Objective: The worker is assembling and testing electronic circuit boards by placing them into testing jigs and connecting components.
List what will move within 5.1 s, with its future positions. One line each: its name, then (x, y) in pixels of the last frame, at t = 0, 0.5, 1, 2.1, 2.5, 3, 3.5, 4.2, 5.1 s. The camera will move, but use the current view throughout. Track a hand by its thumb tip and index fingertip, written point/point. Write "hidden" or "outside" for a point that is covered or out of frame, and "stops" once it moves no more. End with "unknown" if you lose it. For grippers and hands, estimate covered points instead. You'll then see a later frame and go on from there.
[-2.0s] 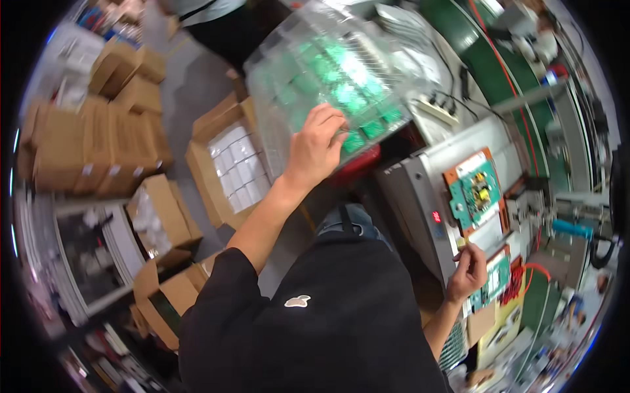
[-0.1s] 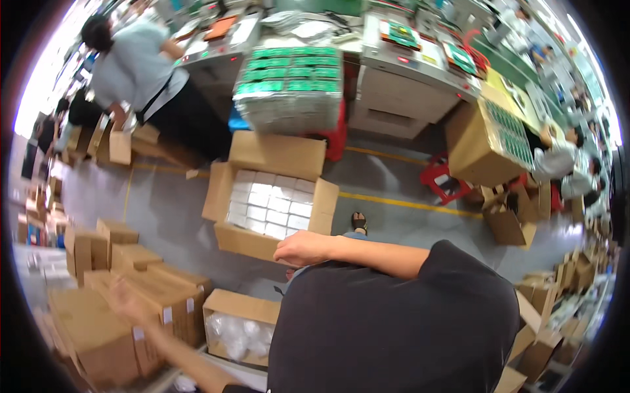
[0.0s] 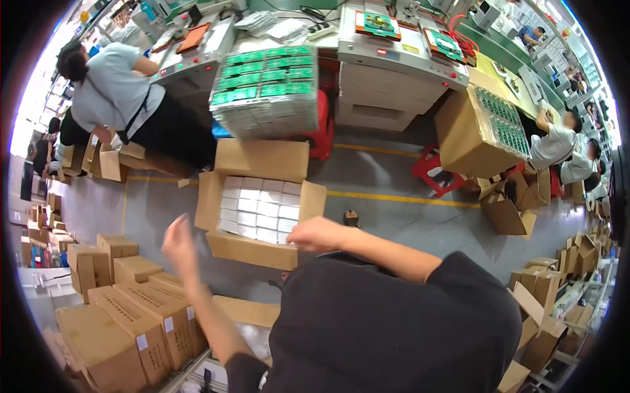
power board with yellow transformer: hidden (205, 133) (172, 172) (328, 63) (326, 61) (340, 11) stops
green hinged jig lid: (378, 25) (378, 25) (378, 25) (378, 25) (378, 25) (378, 25) (378, 25) (378, 25) (268, 30)
left hand: (183, 221)/(182, 216) (209, 138)/(202, 136) (164, 170)/(168, 167) (317, 91)/(319, 75) (313, 96)/(316, 82) (290, 152)/(285, 130) (301, 128)/(297, 116) (256, 108)/(255, 94) (221, 130)/(220, 118)
right hand: (299, 245)/(289, 242) (359, 244)/(357, 239) (307, 172)/(299, 166) (336, 91)/(340, 78) (335, 99)/(339, 85) (370, 123)/(368, 114) (389, 119)/(385, 111) (305, 114)/(293, 104) (274, 63)/(272, 58)

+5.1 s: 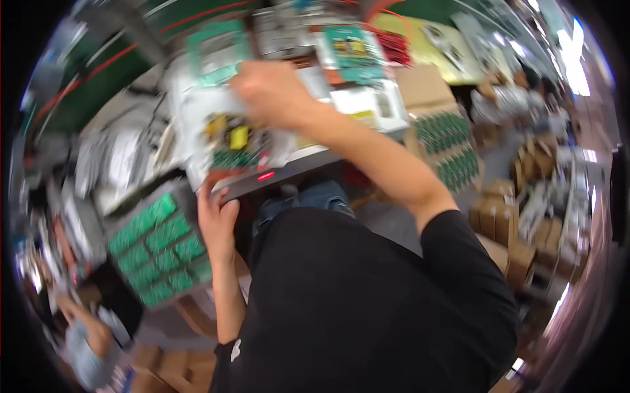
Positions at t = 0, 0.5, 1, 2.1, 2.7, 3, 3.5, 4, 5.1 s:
white housing with mounted circuit boards: (239, 138) (281, 151) (349, 129) (322, 113) (319, 118) (316, 130) (309, 120) (417, 85) (423, 37)
green hinged jig lid: (219, 54) (191, 68) stops
red connector wire: hidden hidden hidden (362, 79) (359, 95) (356, 92) (343, 104) hidden hidden
left hand: (233, 200)/(211, 181) (228, 183)/(220, 158) (291, 170)/(267, 152) (305, 144)/(266, 124) (323, 149)/(289, 135) (326, 167)/(305, 148) (321, 144)/(297, 122) (341, 143)/(335, 130) (109, 193)/(100, 184)
right hand: (251, 99)/(244, 93) (374, 68)/(374, 65) (326, 44)/(326, 40) (372, 70)/(364, 67) (368, 90)/(357, 102) (367, 86)/(354, 102) (355, 96)/(348, 97) (432, 92)/(424, 88) (580, 251)/(550, 269)

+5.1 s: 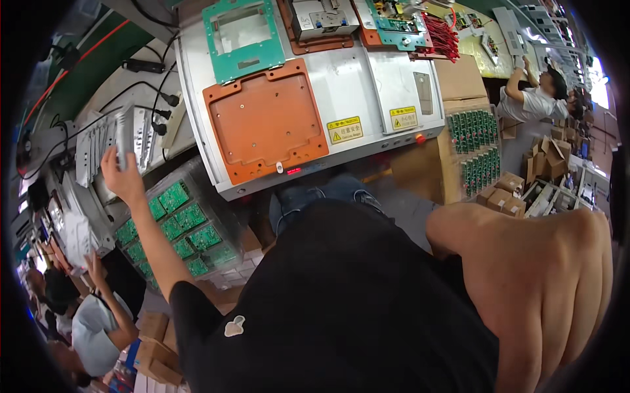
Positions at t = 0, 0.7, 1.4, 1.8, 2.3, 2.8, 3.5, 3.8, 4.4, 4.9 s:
green hinged jig lid: (242, 37) (242, 37) (242, 37) (242, 37) (242, 37) (242, 37) (258, 86) (272, 106) stops
white plastic housing: (123, 136) (200, 115) (217, 101) (269, 105) stops
narrow green circuit board: hidden hidden (432, 135) (380, 180) (274, 110) (277, 123) stops
left hand: (128, 156)/(119, 148) (192, 146)/(194, 127) (224, 122)/(227, 106) (331, 163)/(354, 151) (257, 102)/(258, 92) (265, 124)/(264, 114) (285, 122)/(280, 122) (264, 150)/(258, 149) (192, 147)/(176, 154) (193, 156)/(182, 143)
right hand: (568, 286)/(548, 286) (528, 143)/(520, 147) (427, 123)/(424, 123) (375, 146)/(369, 148) (292, 97)/(284, 85) (300, 101)/(287, 86) (314, 70)/(296, 69) (312, 124)/(293, 120) (350, 110)/(337, 111) (328, 131)/(315, 138)

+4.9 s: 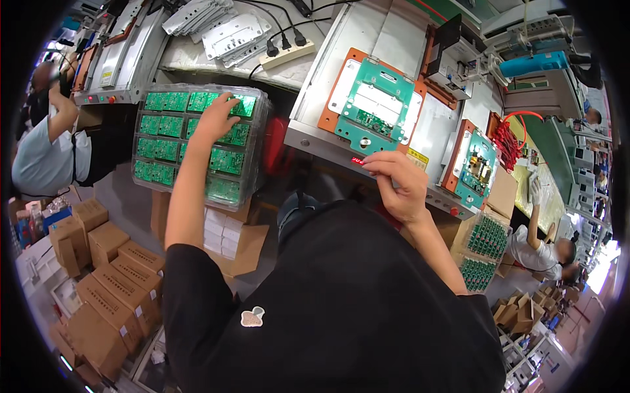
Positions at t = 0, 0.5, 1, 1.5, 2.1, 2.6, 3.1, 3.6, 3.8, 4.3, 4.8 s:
green hinged jig lid: (476, 171) (476, 171) (476, 171) (476, 171) (476, 171) (476, 171) (476, 171) (476, 171) (476, 171) (476, 171) (474, 153)
power board with yellow transformer: (242, 105) (243, 105) (236, 103) (286, 83) (391, 142) (396, 115) (443, 84) stops
left hand: (235, 117)/(236, 98) (235, 119)/(243, 104) (231, 113)/(233, 102) (291, 90)/(296, 85) (356, 155)/(361, 131) (346, 125)/(349, 112) (287, 143)/(284, 108) (270, 152)/(268, 118) (250, 144)/(248, 112) (319, 162)/(326, 142) (361, 167)/(373, 158)
right hand: (383, 170)/(372, 167) (364, 184)/(353, 179) (376, 183)/(365, 179) (370, 163)/(373, 142) (390, 174)/(399, 150) (373, 136)/(379, 113) (406, 170)/(413, 154) (416, 214)/(420, 205) (428, 210)/(434, 203) (402, 177)/(410, 178) (451, 154)/(461, 144)

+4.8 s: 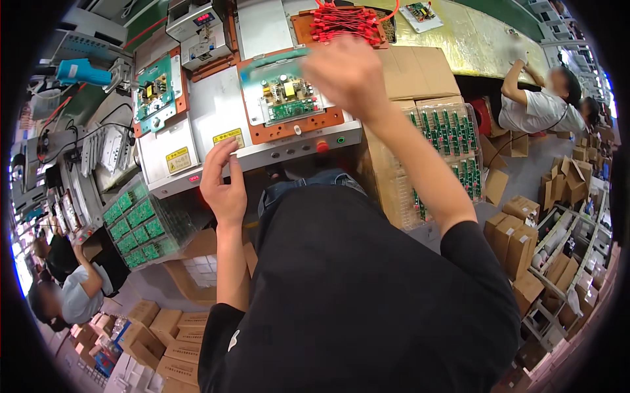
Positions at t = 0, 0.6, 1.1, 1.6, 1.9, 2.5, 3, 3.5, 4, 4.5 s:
white housing with narrow green board: (287, 95) (285, 98) (271, 123) (265, 142) (250, 136) (208, 140) (215, 159) (355, 124) (404, 15) (404, 15)
power board with yellow transformer: (287, 90) (284, 95) (273, 126) (261, 146) (246, 142) (223, 138) (237, 157) (356, 122) (405, 13) (405, 13)
green hinged jig lid: (281, 67) (274, 14) stops
red connector wire: hidden hidden hidden hidden outside (280, 102) (276, 110) (383, 143) hidden hidden
left hand: (235, 157)/(235, 143) (236, 173)/(239, 164) (244, 159)/(240, 136) (245, 171)/(234, 153) (231, 165)/(220, 146) (240, 154)/(210, 139) (257, 167)/(227, 151) (298, 133)/(296, 120) (275, 149)/(277, 132) (134, 151)/(127, 146)
right hand: (312, 75)/(306, 59) (276, 69)/(279, 68) (275, 82)/(272, 76) (324, 22)/(328, 18) outside (287, 107)/(283, 98) (283, 115)/(282, 107) (360, 130)/(347, 120) (459, 70)/(448, 70) (469, 121)/(467, 114)

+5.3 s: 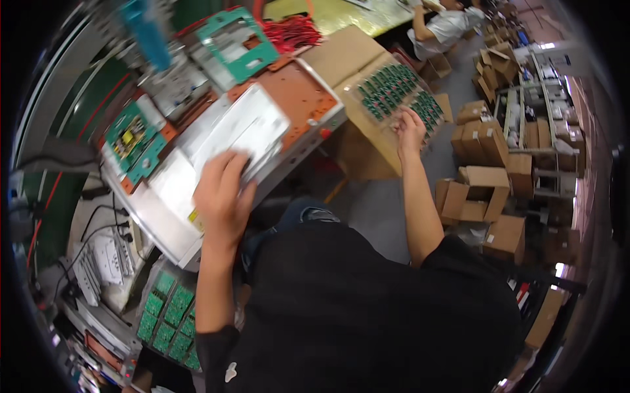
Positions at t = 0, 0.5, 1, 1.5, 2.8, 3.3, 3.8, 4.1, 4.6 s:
white plastic housing: (239, 133) (240, 113) (198, 94) stops
narrow green circuit board: hidden (350, 113) (360, 104) (260, 99) (208, 101) stops
power board with yellow transformer: hidden hidden hidden hidden (148, 272) (148, 272) (148, 272) (142, 274) (136, 201)
left hand: (242, 181)/(237, 158) (256, 131)/(253, 112) (260, 133)/(255, 113) (242, 106)/(239, 104) (208, 134)/(201, 123) (167, 272)/(159, 263) (168, 271)/(159, 263) (147, 270)/(146, 266) (147, 198)/(153, 191)
right hand: (404, 112)/(400, 106) (357, 126)/(359, 123) (357, 115)/(358, 111) (279, 92)/(275, 85) (242, 86)/(233, 75) (217, 157)/(209, 157) (215, 176)/(208, 176) (216, 178)/(209, 178) (204, 171)/(192, 166)

